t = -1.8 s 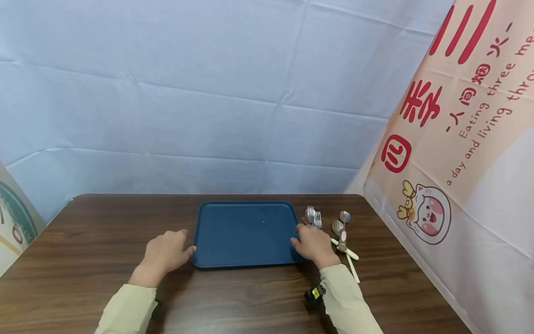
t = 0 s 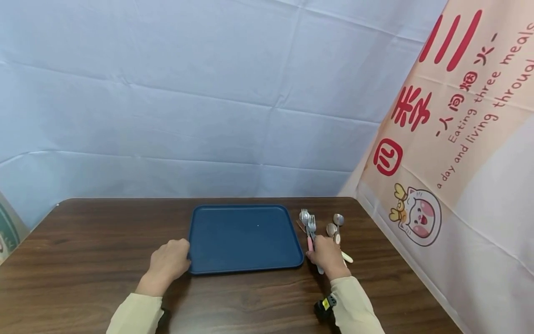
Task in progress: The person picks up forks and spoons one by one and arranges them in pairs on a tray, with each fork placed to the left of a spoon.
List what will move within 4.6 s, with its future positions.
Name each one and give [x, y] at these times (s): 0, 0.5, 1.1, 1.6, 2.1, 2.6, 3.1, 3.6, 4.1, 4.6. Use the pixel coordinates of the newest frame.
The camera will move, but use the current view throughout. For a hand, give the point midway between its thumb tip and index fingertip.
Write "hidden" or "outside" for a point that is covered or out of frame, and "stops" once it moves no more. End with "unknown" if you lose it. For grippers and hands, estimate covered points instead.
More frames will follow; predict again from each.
pink-handled fork: [309, 237] [307, 235] [307, 236] [305, 235] [306, 232] [297, 233] [279, 233] [265, 235] [253, 234] [238, 236]
right hand: [317, 252] [318, 249] [319, 251] [320, 254] [319, 250] [309, 253] [290, 254] [276, 253] [263, 252] [247, 255]

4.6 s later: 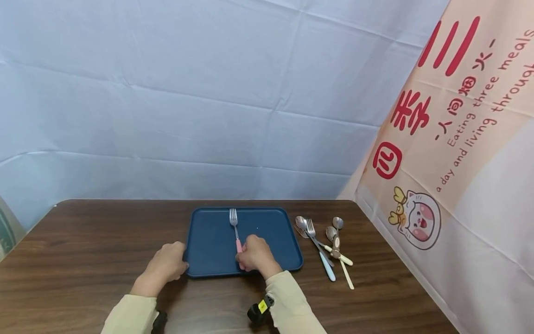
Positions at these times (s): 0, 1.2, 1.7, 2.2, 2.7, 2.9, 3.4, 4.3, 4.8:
pink-handled fork: [238, 238] [205, 240] [201, 241] stops
right hand: [247, 257] [212, 260] [207, 261] [206, 261] [204, 262] [206, 257] [214, 252] [222, 251] [245, 246]

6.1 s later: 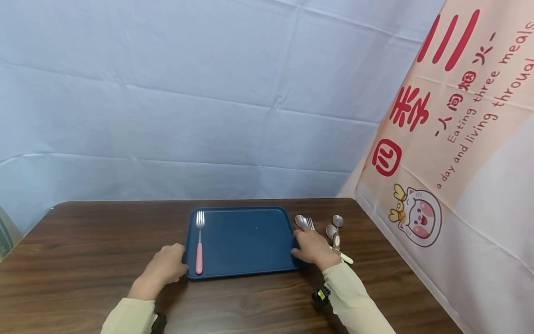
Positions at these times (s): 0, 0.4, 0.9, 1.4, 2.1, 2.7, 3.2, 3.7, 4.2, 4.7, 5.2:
all-silver metal spoon: [305, 227] [305, 227] [305, 227] [305, 227] [315, 241] [316, 240] [315, 237] [313, 237] [305, 236] [292, 236] [283, 238]
right hand: [299, 243] [308, 244] [318, 246] [324, 247] [325, 248] [325, 248] [325, 242] [324, 243] [311, 241] [298, 240] [288, 241]

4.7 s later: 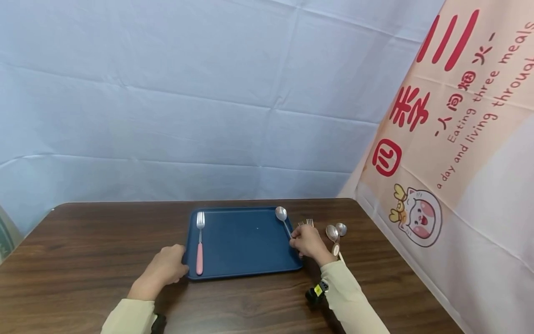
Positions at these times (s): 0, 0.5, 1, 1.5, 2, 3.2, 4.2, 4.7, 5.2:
all-silver metal spoon: [291, 237] [281, 237] [271, 240] [263, 241] [254, 241] [226, 243] [217, 240] stops
right hand: [298, 241] [288, 241] [278, 243] [270, 246] [261, 245] [234, 250] [222, 249] stops

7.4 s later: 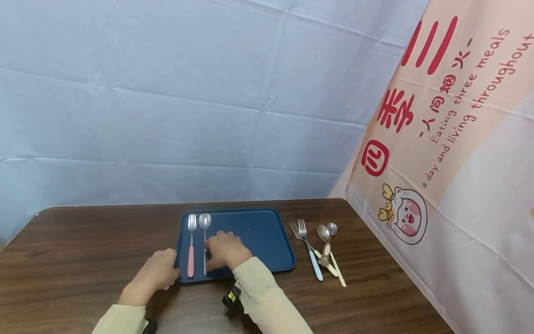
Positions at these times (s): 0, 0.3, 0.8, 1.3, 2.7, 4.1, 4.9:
right hand: [213, 258] [214, 258] [230, 254] [251, 248] [294, 247] [325, 249] [327, 252]

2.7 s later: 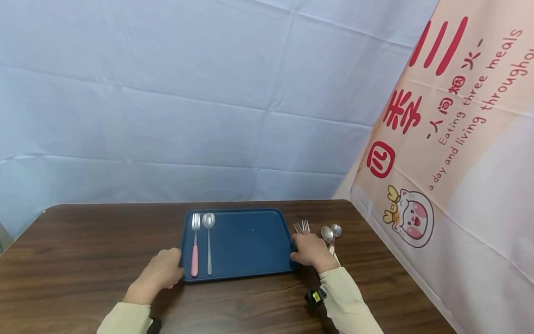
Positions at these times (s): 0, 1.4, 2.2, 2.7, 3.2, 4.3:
spoon with a thin cream handle: [335, 248] [335, 248] [335, 255] [335, 253] [335, 252] [319, 248]
right hand: [298, 248] [329, 251] [331, 253] [331, 252] [335, 247] [316, 247]

